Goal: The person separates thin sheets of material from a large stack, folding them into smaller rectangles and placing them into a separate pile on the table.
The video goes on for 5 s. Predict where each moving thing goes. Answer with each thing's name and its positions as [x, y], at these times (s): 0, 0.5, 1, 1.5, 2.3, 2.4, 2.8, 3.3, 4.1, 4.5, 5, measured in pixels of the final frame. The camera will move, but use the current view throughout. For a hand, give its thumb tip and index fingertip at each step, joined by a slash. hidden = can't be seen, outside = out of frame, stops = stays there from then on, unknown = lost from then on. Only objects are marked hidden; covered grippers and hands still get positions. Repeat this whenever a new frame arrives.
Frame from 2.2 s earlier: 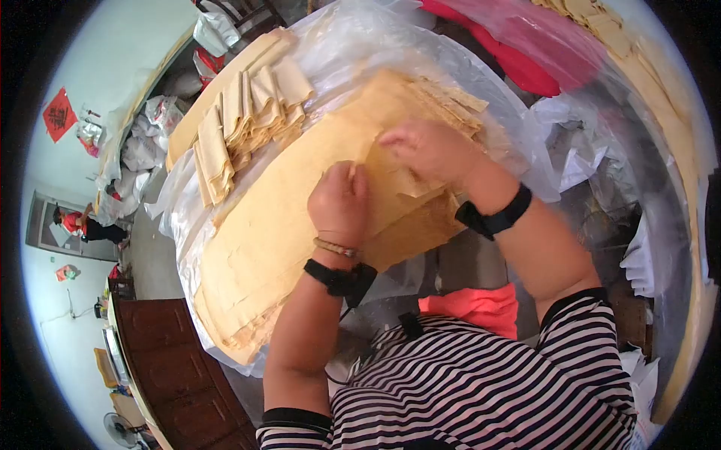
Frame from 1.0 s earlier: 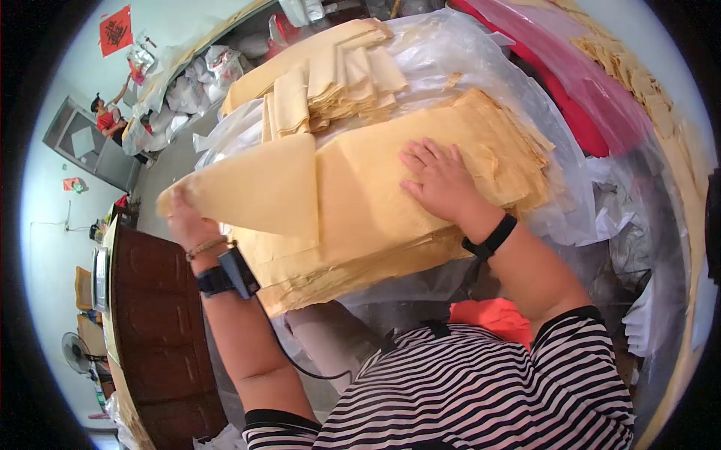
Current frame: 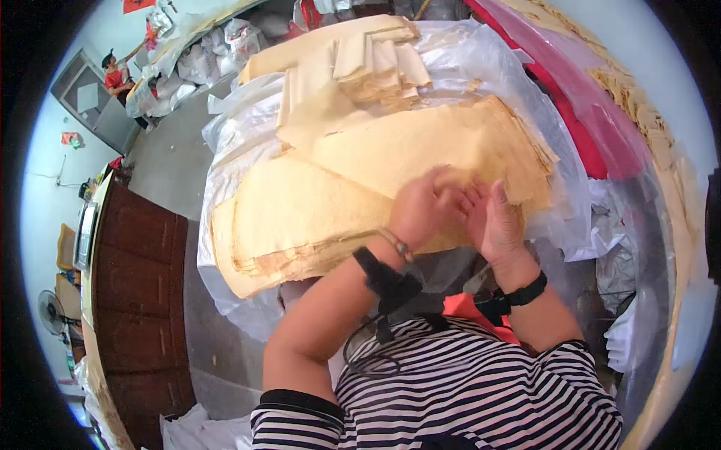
thin tan sheet with a hole: [338, 141] [414, 169] [418, 171] [375, 180] [408, 186] [411, 188] [396, 184] [352, 183] [347, 186] [354, 195] [352, 193]
left hand: [454, 186]/[451, 180] [356, 187]/[344, 174] [327, 156]/[317, 161] [252, 192]/[255, 201] [417, 229]/[423, 215] [420, 234]/[425, 219] [397, 255]/[405, 222] [315, 231]/[312, 248] [336, 244]/[326, 215] [321, 252]/[324, 233] [298, 214]/[294, 224]
right hand: [498, 182]/[466, 170] [536, 215]/[522, 212] [537, 235]/[539, 217] [486, 213]/[491, 193] [489, 228]/[486, 208] [484, 229]/[479, 210] [435, 251]/[427, 232] [410, 224]/[403, 206] [393, 229]/[383, 205] [407, 212]/[396, 203] [386, 170]/[404, 176]

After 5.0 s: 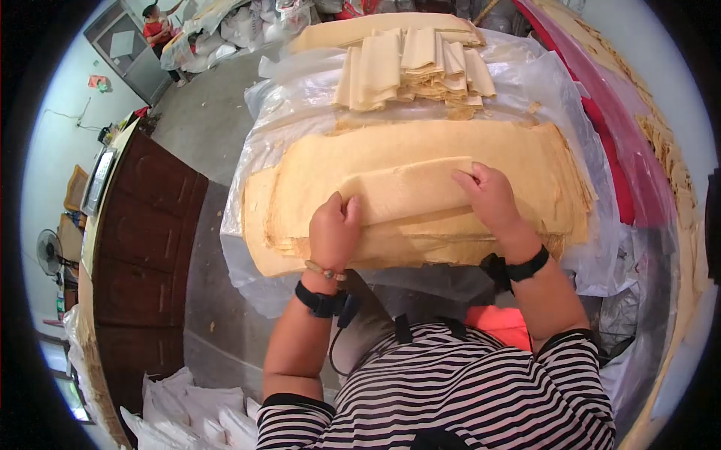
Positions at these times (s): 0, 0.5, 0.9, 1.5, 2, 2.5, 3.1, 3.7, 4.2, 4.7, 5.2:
thin tan sheet with a hole: [408, 190] [407, 190] [404, 196] [409, 49] [393, 57] stops
thin tan sheet: hidden hidden hidden [430, 174] [430, 174] [445, 176] [463, 155] [412, 118] [384, 165] [384, 151] [388, 152]
left hand: [355, 201]/[348, 211] [365, 189]/[359, 163] [374, 183]/[375, 176] [386, 52]/[380, 56] [452, 237]/[459, 204] [523, 223]/[526, 207] [494, 158]/[485, 155] [433, 139]/[433, 154] [351, 212]/[356, 226] [419, 212]/[416, 185] [337, 208]/[345, 197]
right hand: [455, 177]/[470, 186] [437, 176]/[434, 150] [437, 192]/[433, 163] [505, 276]/[501, 265] [475, 291]/[467, 285] [488, 284]/[478, 282] [495, 284]/[488, 278] [515, 209]/[518, 191] [496, 196]/[501, 201] [447, 167]/[447, 177] [458, 150]/[454, 157]

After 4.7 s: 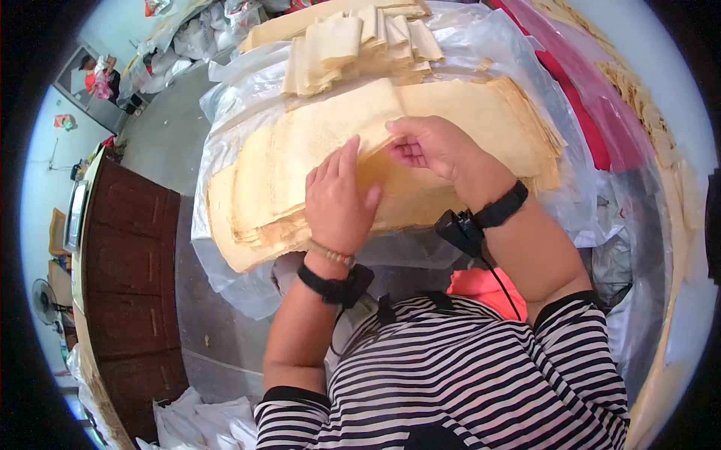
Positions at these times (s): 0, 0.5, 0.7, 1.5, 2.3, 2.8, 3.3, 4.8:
thin tan sheet: [336, 129] [340, 130] [335, 131] [312, 122] [487, 56] [373, 134] [393, 150] [409, 148]
left hand: [367, 174]/[357, 147] [289, 188]/[294, 175] [276, 191]/[280, 180] [289, 194]/[284, 185] [289, 186]/[288, 172] [291, 197]/[288, 182] [342, 233]/[343, 213] [376, 145]/[361, 130]
right hand: [388, 125]/[391, 136] [397, 107]/[396, 115] [371, 140]/[384, 118] [311, 98]/[321, 104] outside [418, 162]/[398, 154] [450, 206]/[434, 185] [463, 187]/[459, 146]

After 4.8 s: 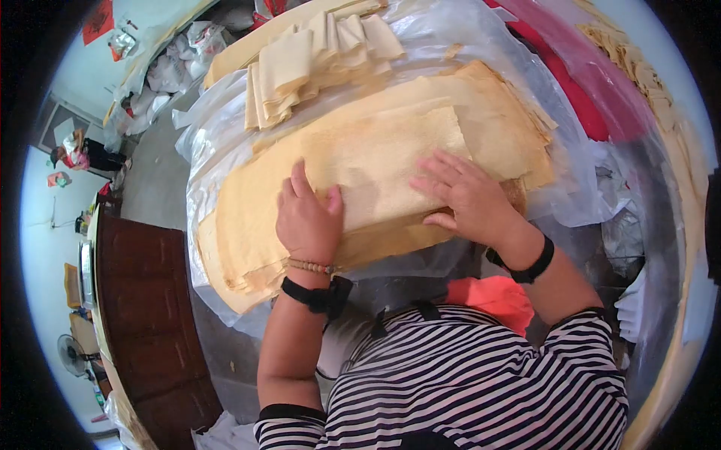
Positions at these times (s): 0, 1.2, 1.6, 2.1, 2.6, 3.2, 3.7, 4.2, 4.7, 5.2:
thin tan sheet: [381, 163] [390, 170] [392, 152] [300, 47] stops
left hand: [332, 184]/[313, 171] [338, 165]/[335, 144] [326, 137]/[327, 133] [298, 87]/[297, 83] [305, 322]/[300, 310] [312, 289]/[300, 285] [318, 278]/[304, 269] stops
right hand: [435, 210]/[420, 169] [443, 150]/[434, 132] [484, 157]/[481, 136] [437, 279]/[429, 271] [404, 296]/[400, 292] [421, 283]/[418, 283] [411, 280]/[404, 280] [413, 279]/[404, 277] [410, 279]/[403, 276] [409, 277]/[409, 275]

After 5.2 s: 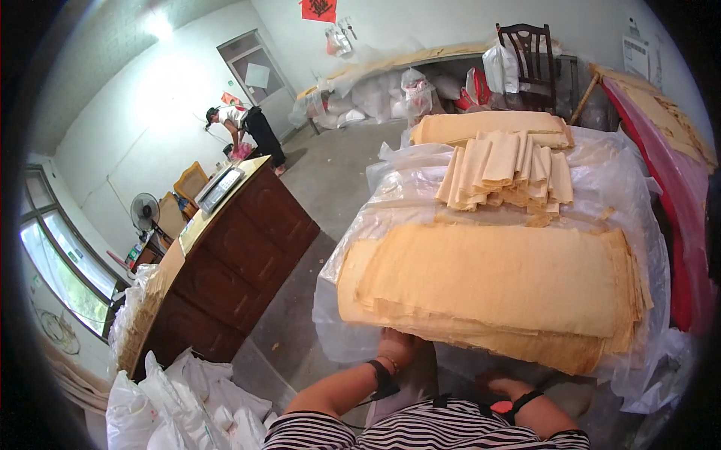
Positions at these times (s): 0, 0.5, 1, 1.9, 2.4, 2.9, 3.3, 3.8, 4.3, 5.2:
right hand: [477, 383]/[477, 382] [484, 387]/[481, 388] [493, 390]/[489, 390] [496, 385]/[493, 387] [490, 387]/[491, 389] [472, 408]/[474, 409] [459, 395]/[451, 401] [465, 406]/[462, 410] [475, 399]/[472, 402] [474, 397]/[469, 396]

